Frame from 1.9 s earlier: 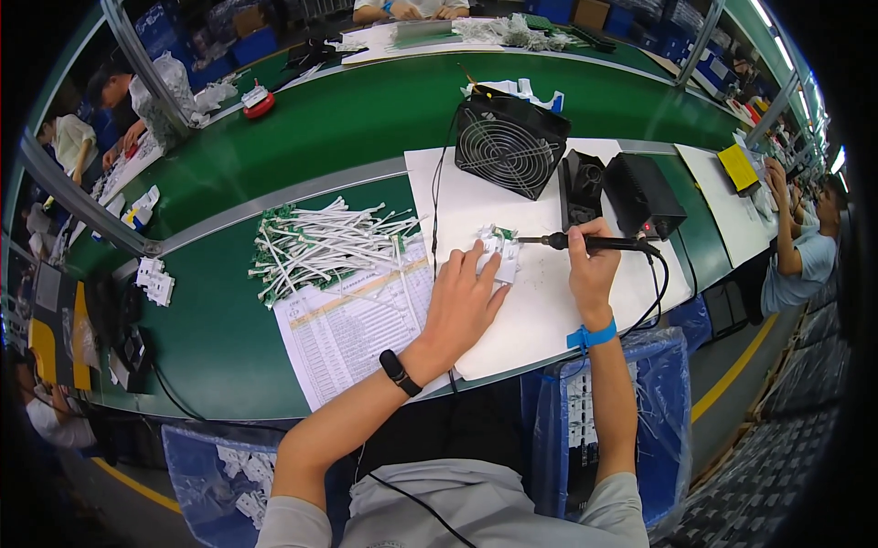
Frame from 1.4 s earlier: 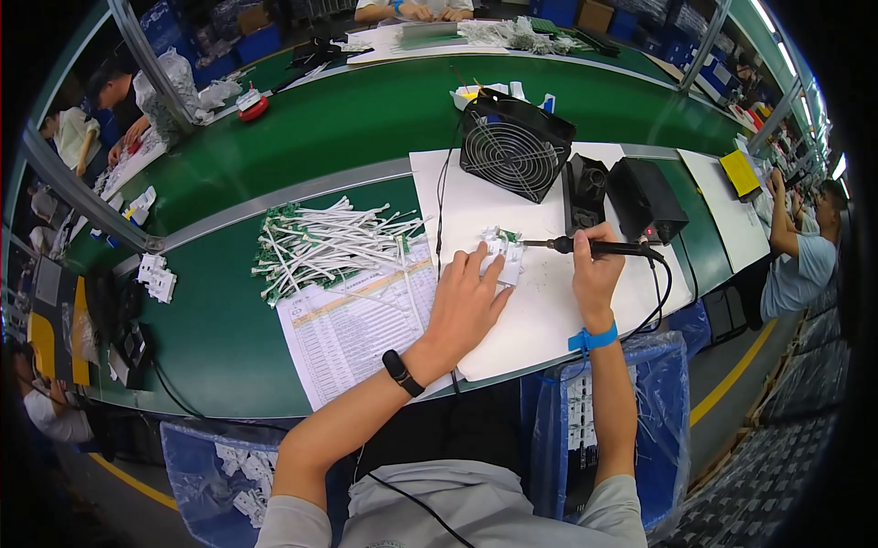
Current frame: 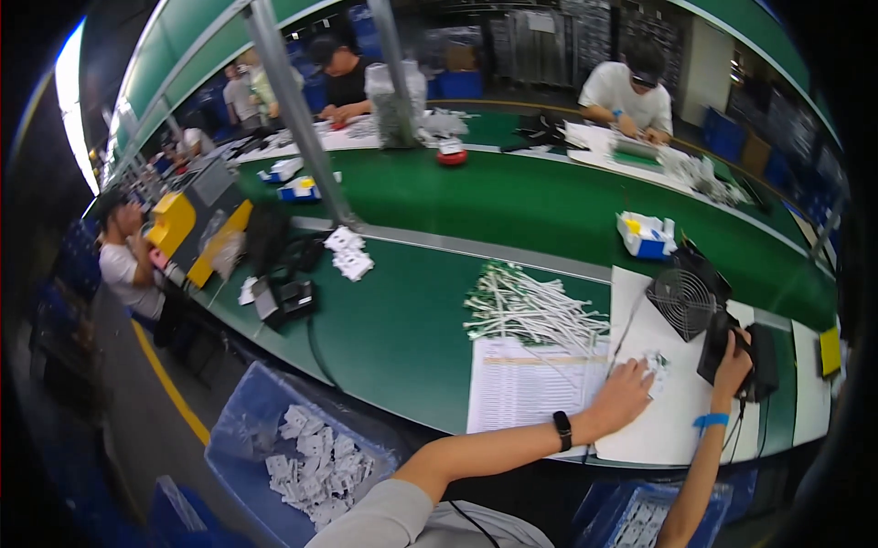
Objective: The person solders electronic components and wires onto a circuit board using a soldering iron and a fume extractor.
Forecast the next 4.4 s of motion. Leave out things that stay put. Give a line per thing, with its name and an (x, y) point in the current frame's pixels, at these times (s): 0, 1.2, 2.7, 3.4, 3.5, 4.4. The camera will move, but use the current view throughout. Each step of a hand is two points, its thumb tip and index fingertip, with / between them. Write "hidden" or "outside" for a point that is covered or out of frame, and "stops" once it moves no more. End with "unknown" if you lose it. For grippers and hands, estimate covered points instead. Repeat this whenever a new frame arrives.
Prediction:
white plastic housing with circuit board: (654, 373) (521, 201) (468, 208) stops
white plastic housing: (353, 263) (353, 263) (420, 313) (476, 343) (478, 348) (523, 333)
small green circuit board with white wire: hidden hidden (513, 253) (491, 335) (493, 339) (551, 351)
left hand: (645, 400)/(650, 372) (538, 224)/(520, 187) (422, 326)/(412, 286) (468, 358)/(482, 304) (471, 364)/(489, 312) (535, 328)/(533, 318)
right hand: (734, 332)/(735, 327) (668, 429)/(666, 425) (517, 260)/(520, 261) (495, 336)/(497, 334) (498, 342)/(499, 338) (558, 357)/(559, 350)

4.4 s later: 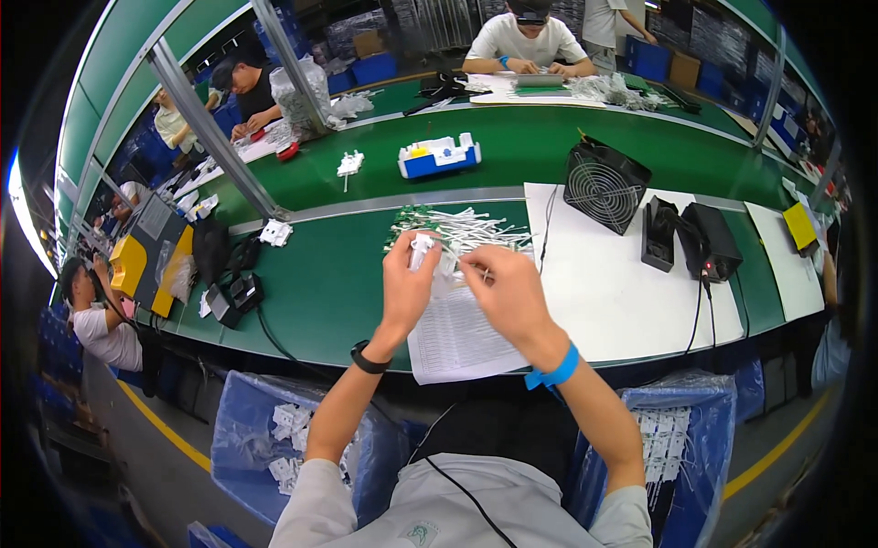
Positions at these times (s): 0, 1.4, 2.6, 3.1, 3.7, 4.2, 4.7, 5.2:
black soldering iron: (679, 222) (675, 270) (650, 286) (652, 285) (653, 286) (651, 291) stops
white plastic housing: (424, 253) (589, 296) (581, 291) stops
small green circuit board with white wire: (456, 263) (596, 291) (591, 286) stops
left hand: (440, 250)/(437, 242) (582, 313)/(591, 293) (567, 310)/(586, 294) (568, 310)/(587, 294) (567, 310)/(587, 294) (565, 304)/(587, 283) stops
right hand: (462, 266)/(464, 261) (674, 259)/(674, 263) (641, 275)/(645, 280) stops

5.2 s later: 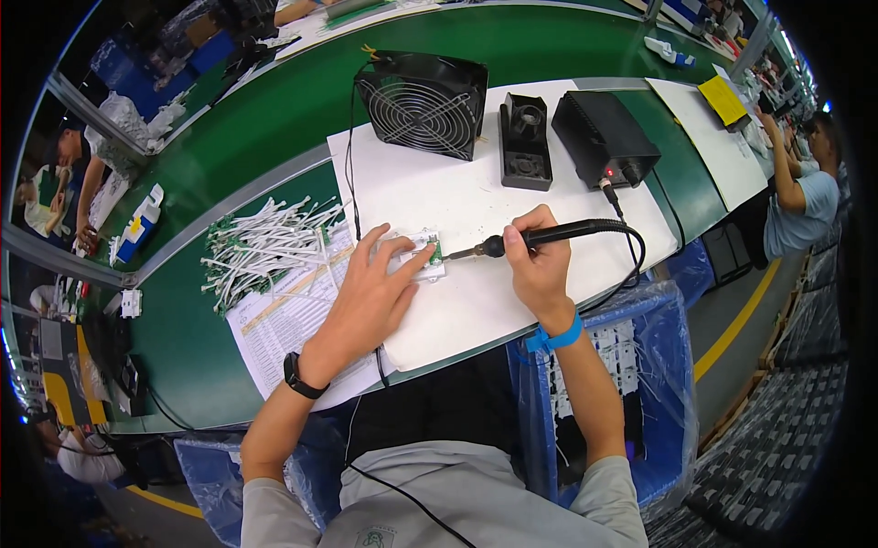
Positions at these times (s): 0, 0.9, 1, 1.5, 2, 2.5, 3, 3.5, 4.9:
black soldering iron: (521, 240) (521, 215) (526, 227) (505, 229) (503, 228) (518, 225) (521, 236) (521, 238) (596, 139)
white plastic housing: (424, 255) (406, 269) (399, 267) (401, 260) (402, 260) (403, 260) (399, 259) stops
small green circuit board with white wire: (435, 251) (412, 246) (405, 242) (408, 235) (409, 235) (409, 235) (410, 238) (407, 238) (405, 233)
left hand: (406, 285)/(430, 246) (440, 282)/(433, 243) (439, 280)/(432, 244) (444, 281)/(434, 248) stops
right hand: (502, 227)/(511, 233) (500, 209)/(510, 204) (507, 214)/(516, 214) (482, 218)/(493, 219) (481, 221)/(492, 221) (498, 215)/(508, 216) (502, 224)/(513, 227) (503, 225)/(516, 229) (582, 119)/(588, 127)

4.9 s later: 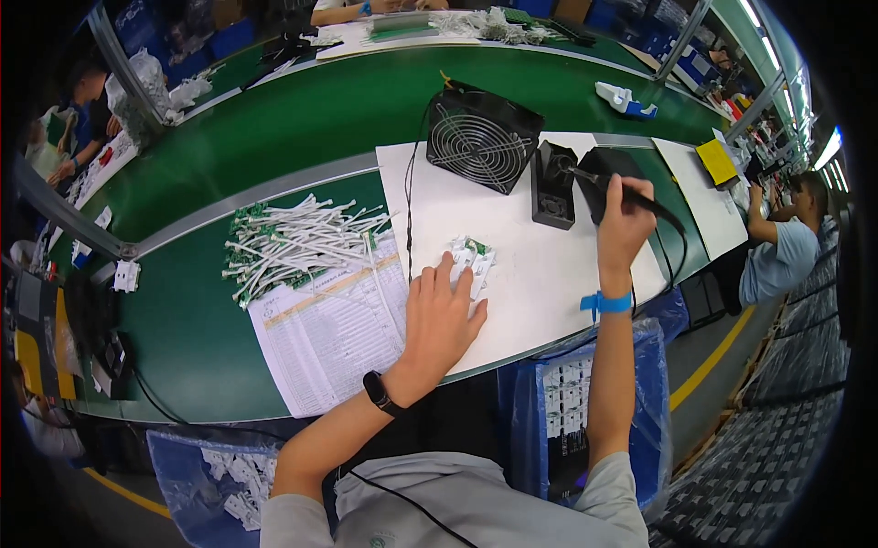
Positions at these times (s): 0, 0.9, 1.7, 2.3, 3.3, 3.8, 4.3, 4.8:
black soldering iron: (623, 193) (583, 168) stops
white plastic housing: (471, 264) (461, 276) (190, 173) (157, 202) stops
white plastic housing: (126, 275) (126, 275) (126, 275) (131, 267) (203, 278) (233, 299) (286, 341) (349, 318)
small green circuit board with white wire: (477, 248) (469, 259) (188, 178) (148, 216) stops
small green circuit board with white wire: hidden hidden hidden hidden (286, 203) (243, 264) (310, 317) (369, 323)
left hand: (477, 303)/(466, 270) (478, 294)/(470, 270) (275, 147)/(258, 130) (145, 256)/(113, 263) (193, 273)/(202, 283) (255, 310)/(238, 320) (293, 362)/(271, 348) (359, 335)/(345, 319)
right hand: (615, 176)/(617, 183) (540, 225)/(543, 230) (545, 218)/(546, 240) (548, 222)/(550, 244) (283, 208)/(288, 194) (251, 273)/(243, 255) (316, 324)/(316, 313) (375, 326)/(372, 316)

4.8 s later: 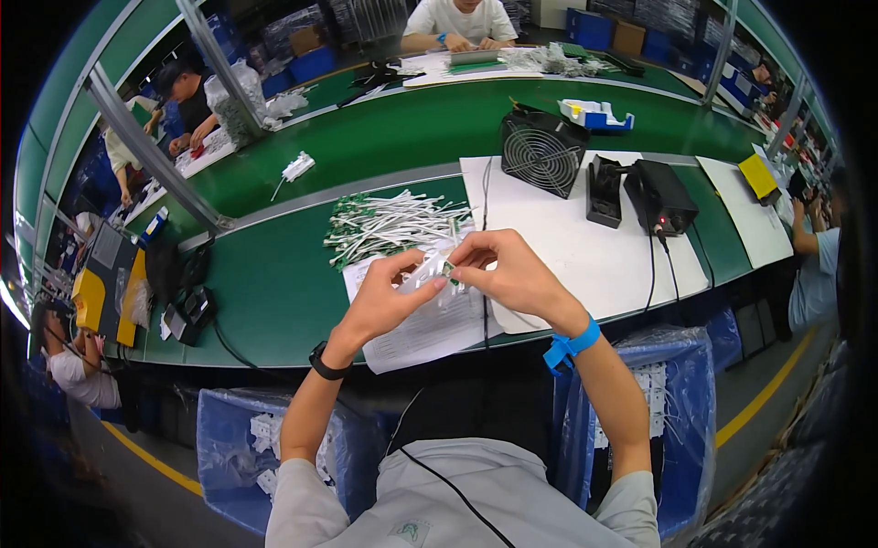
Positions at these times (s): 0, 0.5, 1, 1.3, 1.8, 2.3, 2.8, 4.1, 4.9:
black soldering iron: (627, 170) (627, 170) (627, 170) (627, 170) (627, 170) (623, 173) (629, 183) (612, 236) (606, 236)
white plastic housing: (434, 269) (467, 230) (511, 239) (517, 243) (534, 264) (537, 267) (537, 264) (535, 252) (536, 252)
small green circuit board with white wire: (450, 271) (488, 220) (520, 222) (521, 224) (542, 250) (543, 255) (545, 253) stops
left hand: (439, 284)/(429, 275) (481, 226)/(474, 228) (521, 224)/(517, 212) (524, 232)/(519, 215) (534, 256)/(530, 226) (536, 261)/(540, 242) (536, 258)/(541, 236) (530, 275)/(543, 255) (529, 273)/(543, 255)
right hand: (455, 272)/(453, 267) (503, 241)/(503, 236) (572, 214)/(569, 217) (556, 230)/(557, 239) (577, 217)/(588, 214) (612, 169)/(615, 165) (608, 176)/(614, 174) (601, 231)/(606, 231) (593, 231)/(598, 231)

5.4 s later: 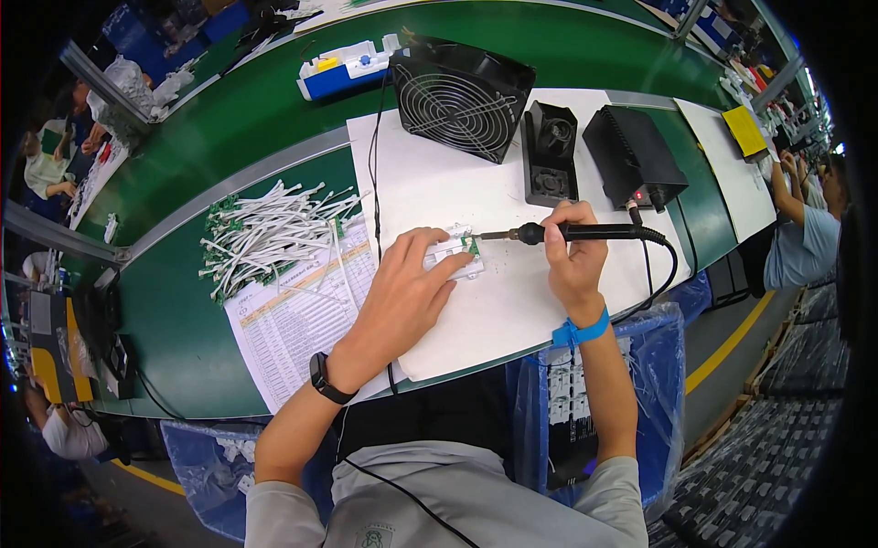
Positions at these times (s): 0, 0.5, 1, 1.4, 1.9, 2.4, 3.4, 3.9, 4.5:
black soldering iron: (558, 231) (559, 229) (573, 240) (559, 244) (556, 246) (554, 247) (596, 218) (548, 249) (540, 249)
small green circuit board with white wire: (471, 244) (468, 243) (472, 251) (465, 248) (465, 245) (466, 246) (469, 228) stops
left hand: (447, 284)/(465, 260) (446, 284)/(463, 258) (446, 284)/(466, 245) (436, 280)/(464, 243) (436, 277)/(465, 243) (436, 278)/(464, 242) (445, 273)/(457, 243) (476, 292)/(464, 255) (478, 291)/(465, 256)

